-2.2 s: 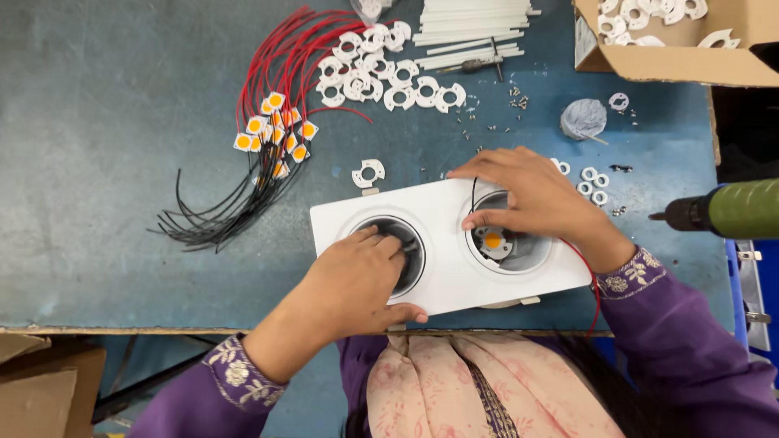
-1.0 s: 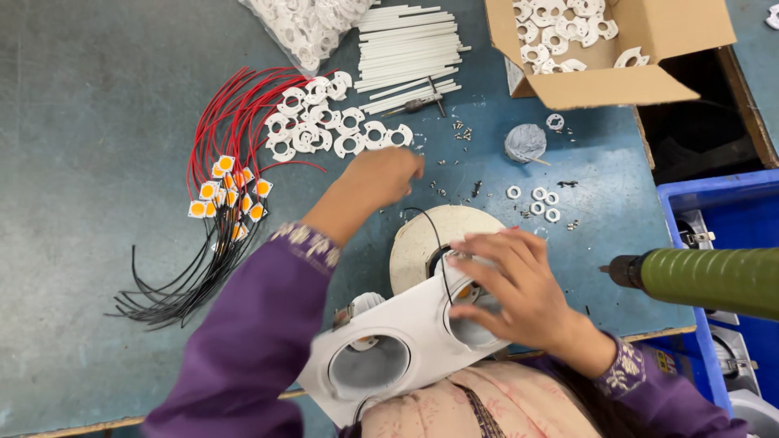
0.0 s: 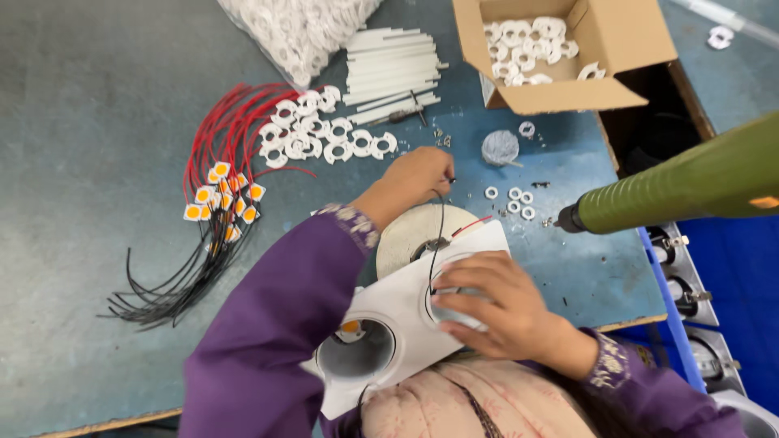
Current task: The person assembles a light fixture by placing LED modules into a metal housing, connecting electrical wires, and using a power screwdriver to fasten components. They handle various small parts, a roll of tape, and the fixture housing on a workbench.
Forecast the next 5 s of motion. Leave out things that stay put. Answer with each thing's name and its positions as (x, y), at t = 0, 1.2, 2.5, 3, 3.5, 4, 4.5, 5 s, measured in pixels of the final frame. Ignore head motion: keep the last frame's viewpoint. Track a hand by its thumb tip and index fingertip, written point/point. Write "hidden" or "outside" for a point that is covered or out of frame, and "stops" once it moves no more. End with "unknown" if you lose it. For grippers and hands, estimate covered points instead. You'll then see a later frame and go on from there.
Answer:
white twin-socket light fixture housing: (408, 319) (383, 280) (380, 275) (399, 249) (390, 278) (401, 275) (402, 295) (403, 282)
green power screwdriver: (688, 185) (688, 185) (688, 185) (688, 185) (526, 173) (482, 217) hidden hidden
small black wire clamp: (452, 180) (309, 298) hidden hidden hidden hidden hidden hidden
left hand: (444, 188)/(447, 178) (323, 278)/(341, 271) (332, 293)/(338, 289) (346, 265)/(343, 264) (347, 304)/(352, 290) (349, 299)/(346, 293) (357, 316)/(357, 311) (364, 310)/(360, 308)
right hand: (444, 324)/(438, 297) (358, 265)/(349, 240) (384, 322)/(374, 284) (446, 287)/(425, 204) (501, 249)/(420, 153) (441, 360)/(419, 291) (430, 304)/(398, 293) (440, 338)/(407, 303)

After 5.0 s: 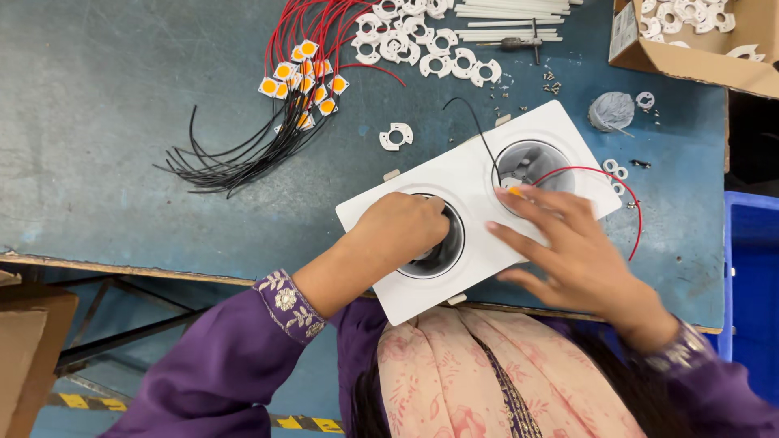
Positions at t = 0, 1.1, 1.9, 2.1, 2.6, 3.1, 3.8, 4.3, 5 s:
green power screwdriver: hidden (578, 229) (570, 228) (563, 231) (556, 223) (551, 224) (552, 225) (561, 240) (541, 237)
left hand: (423, 232)/(419, 230) (438, 227)/(434, 231) (437, 222)/(437, 222) (439, 219)/(438, 220) (440, 222)/(440, 221) (433, 227)/(431, 227) (440, 217)/(443, 217) (449, 221)/(447, 224) (450, 215)/(449, 216)
right hand: (507, 275)/(489, 228) (694, 314)/(593, 190) (646, 292)/(568, 177) (602, 283)/(551, 177) (599, 273)/(548, 172) (606, 280)/(548, 176) (611, 277)/(543, 176) (621, 304)/(569, 194) (603, 304)/(554, 185)

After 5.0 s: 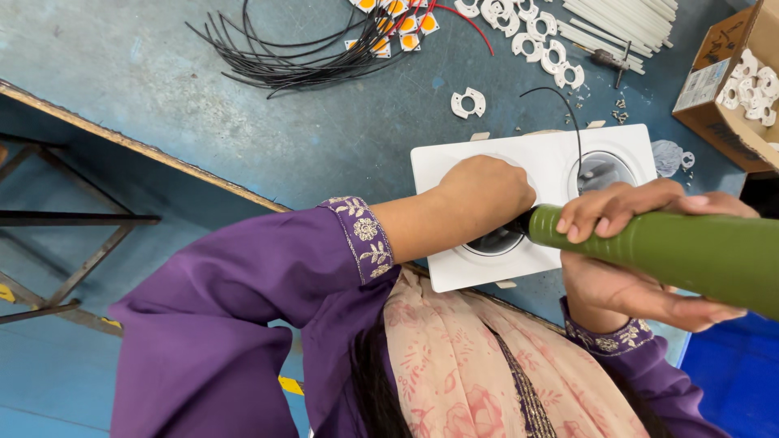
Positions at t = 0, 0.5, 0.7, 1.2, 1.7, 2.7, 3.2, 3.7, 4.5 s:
green power screwdriver: (663, 248) (661, 255) (658, 246) (654, 230) (661, 219) (669, 237) (654, 237) (653, 234) (651, 230)
left hand: (506, 202)/(500, 202) (506, 202)/(503, 202) (506, 201)/(502, 203) (509, 193)/(504, 194) (509, 194)/(505, 195) (522, 192)/(508, 192) (529, 195)/(522, 193) (532, 191)/(526, 186) (532, 192)/(529, 185)
right hand: (730, 330)/(700, 199) (718, 331)/(691, 209) (722, 317)/(685, 197) (740, 297)/(677, 179) (729, 292)/(670, 175) (737, 307)/(689, 198) (729, 315)/(689, 198) (734, 323)/(689, 194) (733, 307)/(684, 188)

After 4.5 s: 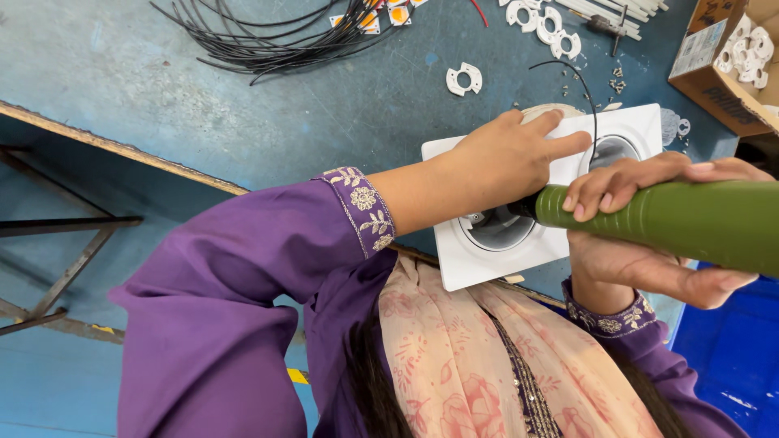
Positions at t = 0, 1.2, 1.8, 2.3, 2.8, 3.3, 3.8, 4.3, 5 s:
green power screwdriver: (663, 219) (666, 216) (662, 208) (656, 167) (651, 162) (664, 168) (682, 192) (674, 197) (667, 198)
left hand: (534, 180)/(529, 173) (510, 170)/(511, 160) (510, 155)/(552, 110) (525, 150)/(538, 115) (533, 155)/(546, 113) (529, 158)/(548, 119) (528, 155)/(548, 115) stops
right hand: (750, 298)/(697, 175) (764, 308)/(715, 175) (769, 291)/(713, 150) (757, 245)/(639, 149) (759, 242)/(642, 129) (763, 236)/(631, 148) (777, 274)/(679, 150) (777, 285)/(684, 154) (729, 257)/(688, 158)

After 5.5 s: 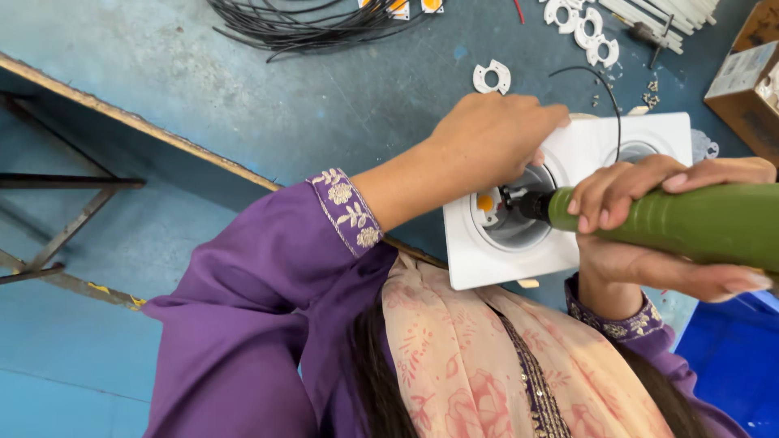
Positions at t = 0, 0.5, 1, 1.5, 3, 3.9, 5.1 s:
white twin-socket light fixture housing: (570, 200) (562, 193) (518, 186) (485, 181) (497, 168) (461, 227) (400, 76)
green power screwdriver: (669, 221) (674, 216) outside outside outside stops
left hand: (538, 154)/(562, 117) (532, 151)/(554, 115) (477, 163)/(536, 99) (468, 170)/(512, 114) (479, 132)/(508, 98) (476, 197)/(440, 140) outside
right hand: (742, 308)/(640, 200) (723, 288)/(656, 180) outside outside outside (671, 188)/(665, 167) (754, 366)/(593, 240)

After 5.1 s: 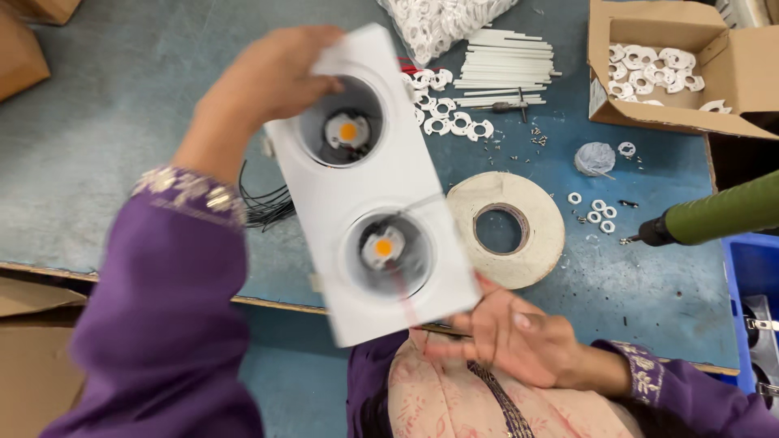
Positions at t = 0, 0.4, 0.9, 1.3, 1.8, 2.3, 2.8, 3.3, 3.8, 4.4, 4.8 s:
white twin-socket light fixture housing: (368, 185) (441, 229) (476, 246) (478, 242) (481, 236) (480, 238) (484, 238) (483, 233) (476, 234) stops
red LED lead wire: (405, 298) (405, 298) (405, 298) (405, 298) (405, 298) (371, 261) (363, 253) (428, 270) (367, 284) (398, 300) (398, 300)
left hand: (341, 89)/(341, 38) (502, 154)/(549, 132) (544, 206)/(597, 210) (553, 220)/(606, 186) (360, 282)/(353, 240) (387, 314)/(373, 274) (347, 302)/(348, 286) (377, 313)/(378, 297) (323, 293)/(324, 282) (351, 279)/(351, 271) (353, 275)/(352, 262)
right hand: (507, 323)/(434, 270) (465, 344)/(413, 340) (437, 319)/(406, 339) (481, 350)/(450, 346) (496, 243)/(479, 231) (481, 278)/(458, 273) (461, 261)/(460, 255) (513, 266)/(507, 253) (675, 201)/(681, 188) (654, 186)/(656, 179) (651, 183)/(648, 177)

